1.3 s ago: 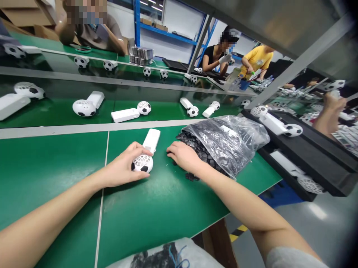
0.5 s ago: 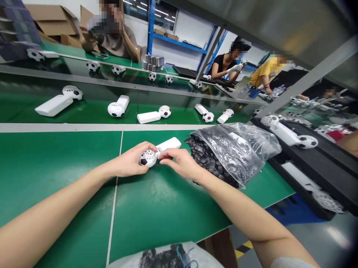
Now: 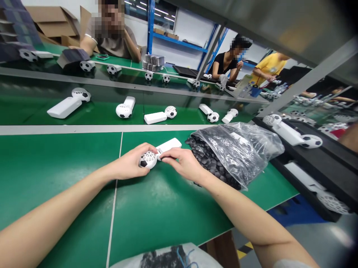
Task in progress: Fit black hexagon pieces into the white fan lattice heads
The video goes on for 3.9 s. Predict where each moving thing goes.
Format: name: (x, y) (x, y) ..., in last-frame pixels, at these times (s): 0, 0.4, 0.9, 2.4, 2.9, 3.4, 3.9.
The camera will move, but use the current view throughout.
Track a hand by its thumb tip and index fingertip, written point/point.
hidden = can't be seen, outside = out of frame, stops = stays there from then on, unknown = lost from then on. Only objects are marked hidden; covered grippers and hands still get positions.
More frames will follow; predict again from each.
white soccer-ball handheld fan: (158, 153) (158, 153) (158, 151) (154, 131) (158, 110) stops
white soccer-ball handheld fan: (126, 108) (126, 108) (126, 108) (126, 108) (171, 105) (182, 148) (159, 166)
left hand: (148, 168)/(158, 154) (155, 166)/(157, 154) (152, 164)/(157, 157) (144, 142)/(143, 136) (166, 120)/(169, 108) (163, 167)/(171, 150) (159, 171)/(152, 162)
right hand: (163, 160)/(159, 160) (160, 161)/(157, 162) (153, 162)/(158, 161) (181, 163)/(183, 156) (193, 163)/(191, 162) (198, 160)/(193, 157) (193, 167)/(189, 163)

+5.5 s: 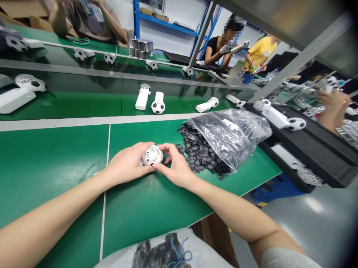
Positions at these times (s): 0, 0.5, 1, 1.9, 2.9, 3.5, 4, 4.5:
white soccer-ball handheld fan: (149, 156) (145, 156) (140, 155) (140, 154) (140, 153) (142, 153) (145, 148) (145, 147)
small black hexagon piece: hidden hidden (180, 148) (167, 157) (155, 160) hidden hidden hidden
small black hexagon piece: hidden hidden hidden hidden hidden hidden (176, 150) (168, 156)
left hand: (155, 166)/(154, 145) (146, 162)/(152, 143) (137, 158)/(153, 142) (153, 168)/(153, 143) (159, 164)/(155, 146) (154, 170)/(158, 150) (152, 169)/(154, 145) (151, 167)/(155, 147)
right hand: (154, 165)/(157, 149) (180, 151)/(178, 149) (183, 148)/(180, 148) (169, 157)/(165, 157) (157, 160)/(158, 160) (173, 151)/(173, 149) (176, 152)/(177, 152) (168, 158)/(168, 159)

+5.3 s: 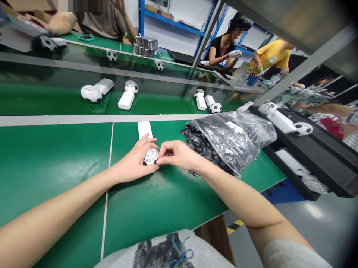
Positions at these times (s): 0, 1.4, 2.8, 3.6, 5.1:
white soccer-ball handheld fan: (148, 147) (163, 149) (157, 148) (137, 106) (147, 103)
white soccer-ball handheld fan: (96, 90) (96, 90) (96, 90) (96, 90) (153, 158)
left hand: (158, 167)/(159, 153) (160, 171)/(161, 155) (145, 163)/(154, 147) (127, 127)/(124, 117) (165, 171)/(153, 154)
right hand: (157, 165)/(162, 161) (185, 147)/(185, 149) (156, 160)/(157, 161) (175, 163)/(175, 154) (179, 155)/(180, 153)

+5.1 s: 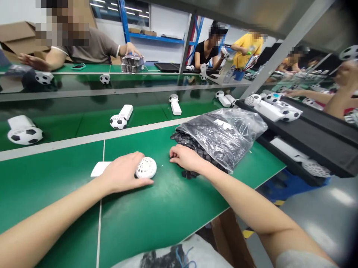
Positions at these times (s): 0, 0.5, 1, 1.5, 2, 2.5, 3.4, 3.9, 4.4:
white soccer-ball handheld fan: (134, 168) (141, 164) (139, 164) (140, 163) (138, 164) (132, 160) (135, 160) (136, 158) (137, 157)
small black hexagon piece: hidden (162, 164) (142, 172) (144, 170) (146, 168) (139, 167) hidden hidden hidden
left hand: (154, 178)/(144, 163) (148, 172)/(145, 149) (152, 176)/(147, 150) (152, 169)/(148, 155) (141, 168)/(148, 149) (148, 171)/(147, 148) (151, 178)/(153, 156) (143, 176)/(151, 158) (152, 178)/(155, 160)
right hand: (172, 160)/(171, 158) (165, 164)/(162, 164) (148, 172)/(144, 175) (148, 169)/(145, 153) (173, 153)/(174, 154) (158, 163)/(156, 164) (171, 139)/(171, 139) (170, 149)/(169, 148) (151, 171)/(150, 173)

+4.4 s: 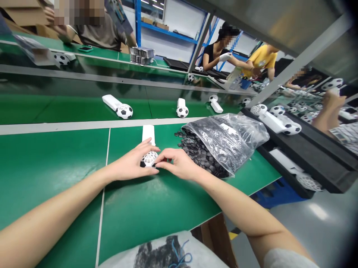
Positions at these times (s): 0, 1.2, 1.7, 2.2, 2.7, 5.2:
white soccer-ball handheld fan: (149, 149) (152, 149) (152, 151) (150, 150) (151, 150) (143, 101)
left hand: (157, 172)/(161, 154) (157, 170)/(156, 153) (150, 168)/(153, 152) (149, 163)/(151, 155) (148, 166)/(152, 156) (110, 171)/(110, 150)
right hand: (157, 165)/(156, 166) (175, 138)/(175, 138) (152, 161)/(152, 163) (149, 163)/(153, 161) (149, 163)/(153, 161) (179, 156)/(177, 146)

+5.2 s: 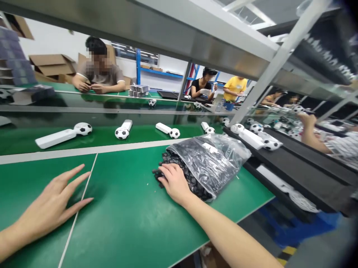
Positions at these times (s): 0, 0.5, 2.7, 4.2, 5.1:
white soccer-ball handheld fan: (4, 121) (4, 121) (90, 164) (112, 172) (103, 172)
left hand: (86, 198)/(88, 175) (89, 190)/(92, 175) (88, 171)/(91, 164) (121, 182)/(131, 165) (129, 191)/(133, 166)
right hand: (159, 179)/(158, 168) (162, 180)/(157, 179) (163, 174)/(160, 173) (154, 168)/(153, 167) (130, 183)/(129, 185)

